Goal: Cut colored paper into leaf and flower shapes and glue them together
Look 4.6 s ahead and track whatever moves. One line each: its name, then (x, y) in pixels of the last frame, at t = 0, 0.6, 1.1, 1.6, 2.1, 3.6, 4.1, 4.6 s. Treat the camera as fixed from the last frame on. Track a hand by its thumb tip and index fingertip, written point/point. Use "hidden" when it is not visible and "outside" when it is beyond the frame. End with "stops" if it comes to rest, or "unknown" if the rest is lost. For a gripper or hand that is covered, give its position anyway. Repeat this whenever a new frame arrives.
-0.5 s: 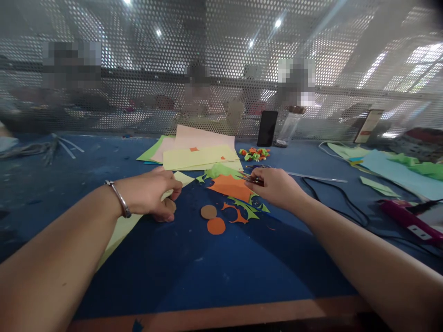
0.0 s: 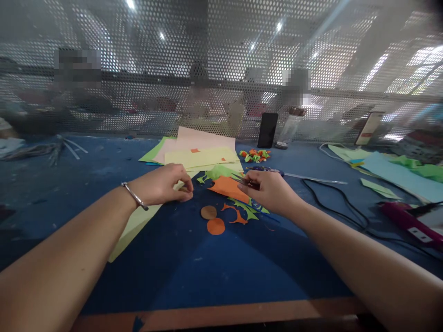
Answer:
brown cardboard circle: (183, 191) (203, 181) (236, 198) (243, 200) (246, 191) (235, 178) (237, 169) (225, 178)
green paper sheet with cut edge: (223, 172) (223, 172) (223, 172) (223, 174) (235, 149) (216, 166) (209, 155) (200, 167)
small thread snips: (246, 182) (243, 181) (236, 191) (249, 190) (253, 180) (251, 166) (256, 159) (250, 174)
long pale yellow paper sheet: (142, 216) (155, 225) (164, 226) stops
left hand: (192, 195)/(191, 192) (200, 175)/(200, 180) (208, 177)/(213, 175) (218, 170)/(214, 171) (218, 143)/(214, 142) (193, 166)/(194, 155) (231, 170)/(240, 170) (227, 174)/(226, 173)
right hand: (241, 186)/(249, 191) (236, 186)/(243, 192) (230, 202)/(232, 198) (242, 202)/(246, 196) (245, 192)/(255, 192) (241, 175)/(246, 180) (242, 167)/(252, 174) (233, 184)/(235, 171)

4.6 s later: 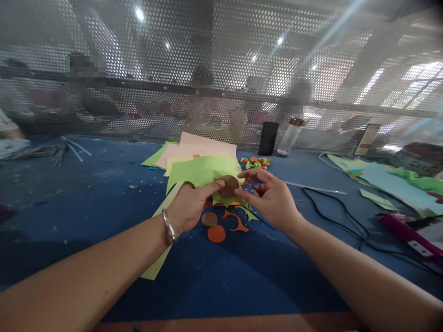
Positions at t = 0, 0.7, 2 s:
brown cardboard circle: (228, 186) (226, 190) (224, 198)
small thread snips: (252, 183) (244, 194) (244, 197)
left hand: (230, 182)/(229, 181) (236, 195)/(234, 190) (232, 191)/(232, 183)
right hand: (236, 192)/(238, 179) (236, 201)/(231, 182) (235, 205)/(229, 184)

